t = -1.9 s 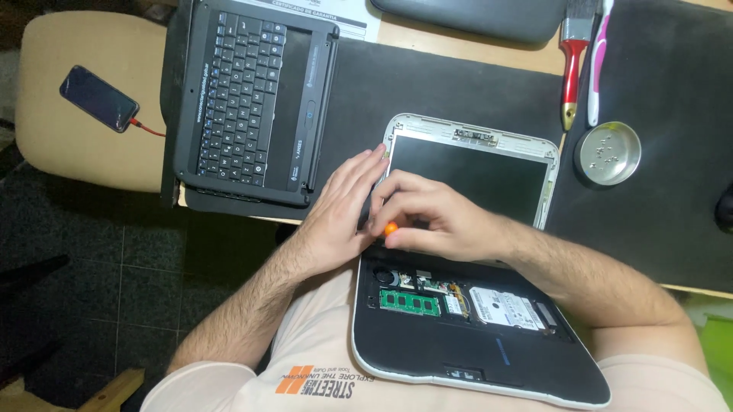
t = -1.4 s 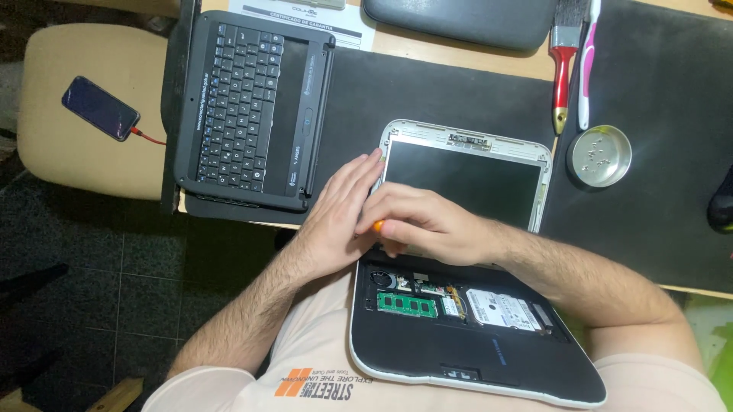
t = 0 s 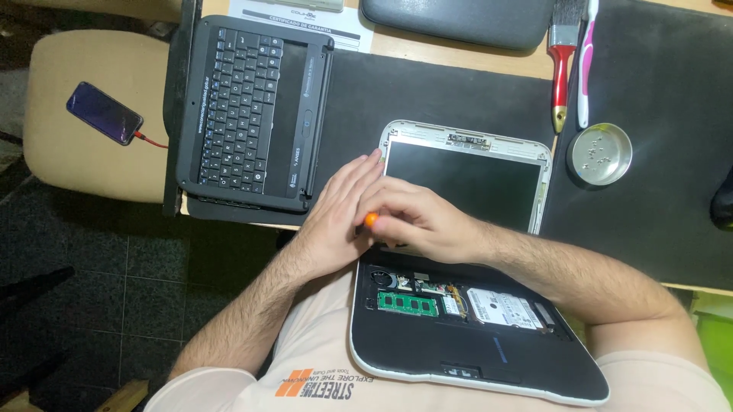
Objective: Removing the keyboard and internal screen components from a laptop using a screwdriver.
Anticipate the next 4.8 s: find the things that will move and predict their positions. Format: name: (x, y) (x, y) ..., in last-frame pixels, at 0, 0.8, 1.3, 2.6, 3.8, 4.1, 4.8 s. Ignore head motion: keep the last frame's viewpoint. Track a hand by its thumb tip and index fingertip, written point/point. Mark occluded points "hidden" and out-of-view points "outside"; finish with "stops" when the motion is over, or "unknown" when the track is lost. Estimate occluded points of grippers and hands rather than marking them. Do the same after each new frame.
orange-handled screwdriver: (371, 221) (383, 202) (387, 193) (651, 158) (600, 212) (595, 217) (604, 240)
white and black opened laptop: (458, 272) (459, 268) (461, 266) (453, 261) (447, 263) stops
left hand: (371, 234)/(380, 165) (367, 229)/(381, 163) (363, 229)/(383, 165) (388, 219)/(383, 158) (378, 181)/(385, 135) (382, 200)/(378, 151) (373, 207)/(354, 160)
right hand: (368, 219)/(355, 217) (375, 215)/(363, 184) (380, 202)/(371, 179) (610, 146)/(608, 146) (571, 215)/(564, 215) (546, 229)/(571, 233) (537, 247)/(565, 255)

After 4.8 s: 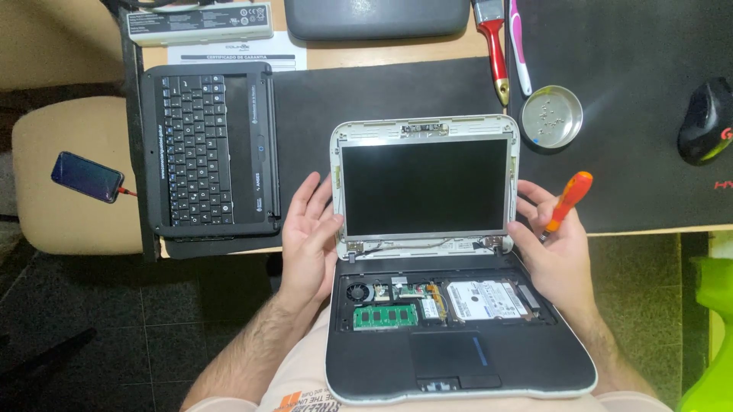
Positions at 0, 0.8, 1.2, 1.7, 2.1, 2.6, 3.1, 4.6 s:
orange-handled screwdriver: (566, 204) (569, 163) (567, 159) (560, 129) (571, 126) (607, 191) (587, 212) (558, 223)
white and black opened laptop: (428, 259) (406, 197) (410, 189) (412, 189) (413, 167) stops
LCD screen panel: (425, 187) (407, 123) (414, 120) (421, 119) (421, 128) (423, 183) (414, 220) (410, 228)
left hand: (339, 217)/(315, 175) (313, 151)/(292, 113) (311, 145)/(281, 99) (321, 103)/(316, 59) (331, 107)/(320, 89) (330, 185)/(323, 176) (319, 215)/(325, 200) (320, 226)/(327, 207)
right hand: (505, 223)/(532, 226) (516, 177)/(541, 170) (507, 149)/(543, 161) (538, 107)/(544, 118) (527, 113)/(559, 133) (525, 181)/(572, 193) (508, 218)/(552, 219) (503, 225)/(542, 238)

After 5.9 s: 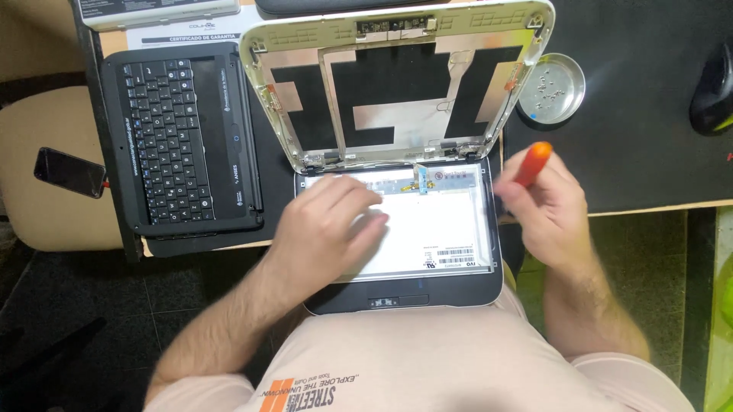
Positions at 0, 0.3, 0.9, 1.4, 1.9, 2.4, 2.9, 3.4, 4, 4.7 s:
orange-handled screwdriver: (528, 169) (490, 173) (484, 175) (484, 176) (487, 180) (469, 184) (469, 184) (469, 186) (486, 195) (550, 147)
left hand: (383, 212)/(382, 204) (421, 196)/(417, 186) (416, 178)/(414, 182) (411, 175)/(413, 177) (410, 174)/(414, 173) (410, 174)/(415, 171) (411, 173)/(415, 169) (411, 172)/(416, 169) (413, 171)/(417, 168) (337, 187)/(344, 173)
right hand: (506, 182)/(500, 191) (460, 189)/(468, 174) (454, 178)/(480, 167) (449, 182)/(477, 169) (452, 188)/(482, 172) (441, 188)/(457, 181) (442, 187)/(458, 181) (439, 187)/(457, 182) (452, 189)/(473, 188) (527, 155)/(570, 115)

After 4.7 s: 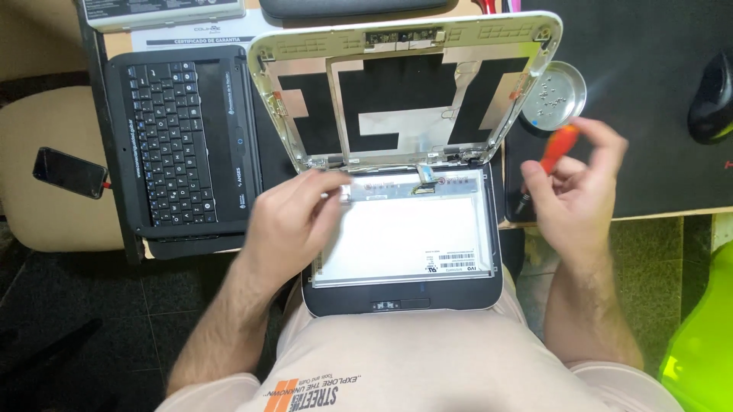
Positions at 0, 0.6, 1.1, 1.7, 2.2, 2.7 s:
orange-handled screwdriver: (552, 158) (509, 165) stops
LCD screen panel: (401, 229) (397, 234) (395, 244) (395, 259) (398, 262) (401, 237)
left hand: (341, 194)/(348, 180) (291, 229)/(306, 201) (294, 261)/(307, 231) (319, 321)/(317, 241) (324, 325)/(311, 244) (299, 305)/(310, 213)
right hand: (529, 164)/(572, 126) (478, 223)/(480, 191) (494, 225)/(491, 205) (495, 264)/(484, 236) (502, 268)/(477, 234) (477, 228)/(475, 208)

